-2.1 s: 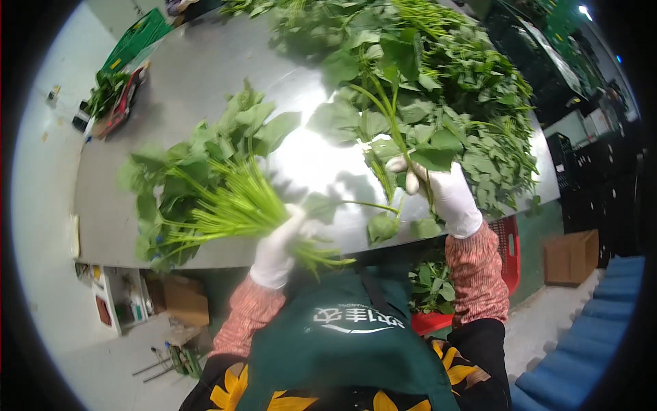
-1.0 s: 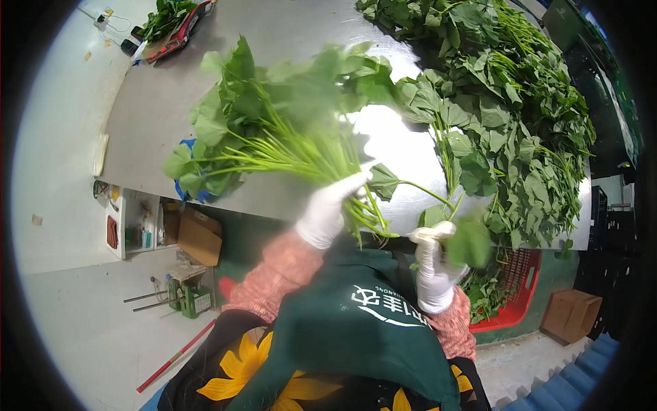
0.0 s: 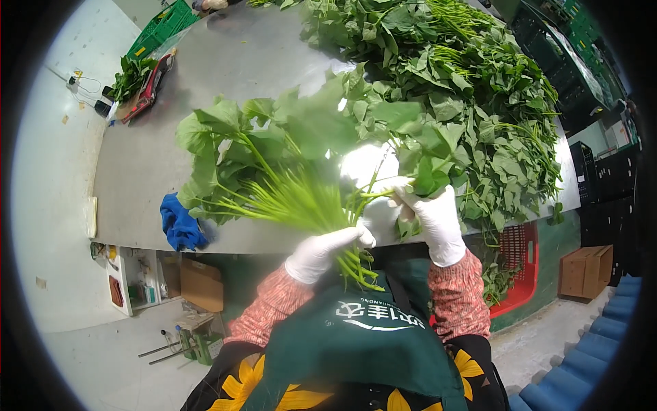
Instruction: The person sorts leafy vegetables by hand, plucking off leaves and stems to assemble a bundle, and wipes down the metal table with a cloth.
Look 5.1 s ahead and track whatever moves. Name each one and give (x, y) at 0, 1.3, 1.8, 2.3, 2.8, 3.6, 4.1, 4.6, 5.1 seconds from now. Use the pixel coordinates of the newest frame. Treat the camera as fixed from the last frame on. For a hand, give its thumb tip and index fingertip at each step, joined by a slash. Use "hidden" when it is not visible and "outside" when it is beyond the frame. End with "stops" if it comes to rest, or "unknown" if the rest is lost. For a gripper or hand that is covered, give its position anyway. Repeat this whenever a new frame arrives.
large bundle of leafy green stems: (293, 180) (248, 184) (264, 172) (266, 178) (263, 181) (256, 183) (258, 181) (281, 177) (245, 179)
small bunch of leafy stems: hidden (404, 146) (437, 122) (422, 143) (417, 137) (386, 135) (384, 120) (326, 153) hidden
left hand: (356, 231)/(366, 234) (325, 215)/(318, 206) (322, 209)/(319, 207) (319, 212)/(318, 210) (318, 212)/(316, 211) (312, 210)/(310, 211) (312, 207)/(310, 209) (347, 206)/(353, 206) (328, 196)/(330, 190)
right hand: (397, 191)/(396, 189) (416, 184)/(424, 180) (454, 180)/(445, 169) (447, 186)/(450, 181) (461, 171)/(457, 162) (428, 168)/(425, 166) (421, 171)/(416, 167) (365, 205)/(362, 192) (413, 199)/(418, 188)

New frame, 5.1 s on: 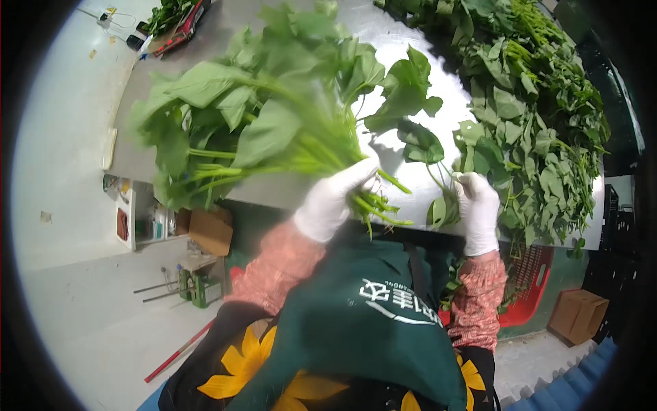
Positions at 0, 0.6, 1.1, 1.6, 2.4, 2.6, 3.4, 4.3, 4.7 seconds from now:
large bundle of leafy green stems: (282, 128) (316, 137) (296, 129) (286, 126) (320, 140) (319, 137) (323, 142) (320, 145) (320, 150)
broad-leaved green sprig: (402, 92) (402, 92) (402, 92) (377, 102) (410, 112) (406, 115) (389, 123) hidden hidden
left hand: (375, 165)/(377, 159) (383, 196)/(390, 188) (343, 178)/(347, 171) (328, 192)/(330, 179) (370, 189)/(378, 174) (365, 184)/(373, 165) (380, 191)/(388, 185) (366, 182)/(374, 167) (367, 187)/(368, 169)
right hand: (454, 187)/(462, 177) (396, 179)/(399, 180) (430, 190)/(430, 180) (355, 133)/(352, 140) (379, 166)/(378, 159) (385, 179)/(378, 166) (405, 214)/(399, 212) (389, 215)/(389, 200) (383, 192)/(394, 187)

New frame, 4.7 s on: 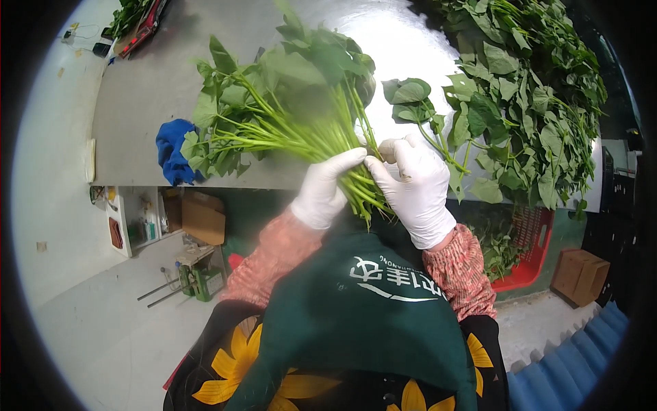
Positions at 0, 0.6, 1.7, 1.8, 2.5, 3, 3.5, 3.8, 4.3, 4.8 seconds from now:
large bundle of leafy green stems: (303, 118) (309, 115) (320, 120) (319, 120) (298, 119) (310, 117) (316, 111) (320, 118) (315, 113) (280, 110)
short sprig with dark leaves: (423, 118) (423, 118) (423, 118) (423, 118) (423, 118) (423, 118) (423, 118) (423, 118) (423, 118) (454, 146)
left hand: (359, 155)/(358, 134) (372, 166)/(378, 155) (360, 169)/(373, 152) (361, 169)/(374, 157) (362, 162)/(366, 143) (370, 161)/(376, 147) (381, 167)/(384, 151) (382, 175)/(388, 164) (372, 177)/(380, 174) (350, 145)/(344, 158)
right hand: (376, 159)/(388, 153) (387, 152)/(392, 154) (378, 136)/(374, 141) (379, 137)/(378, 141) (400, 156)/(403, 141) (380, 169)/(387, 168) (398, 152)/(395, 139) (384, 151)/(382, 161) (375, 160)/(372, 155) (473, 185)/(479, 183)

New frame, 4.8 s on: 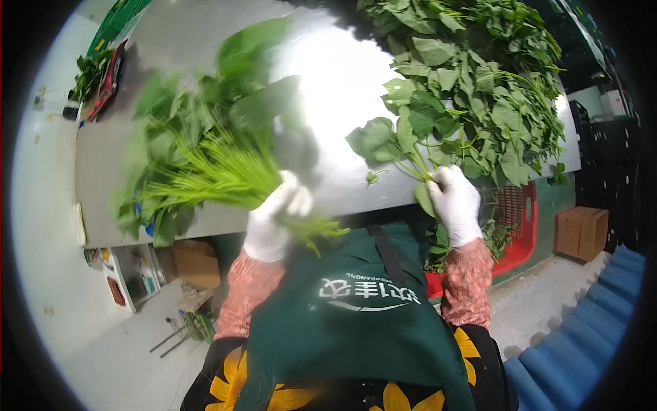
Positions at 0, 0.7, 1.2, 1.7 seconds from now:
large bundle of leafy green stems: (221, 164) (217, 156) (217, 149) (213, 157)
short sprig with dark leaves: (395, 154) (448, 176) stops
long stem with large leaves: hidden (440, 50) (511, 91) (429, 84)
left hand: (288, 182)/(288, 194) (291, 187)/(293, 183) (289, 178)/(290, 176) (281, 173)/(280, 172)
right hand: (432, 183)/(438, 180) (463, 80)/(462, 72) (535, 59)/(519, 58) (451, 64)/(444, 59)

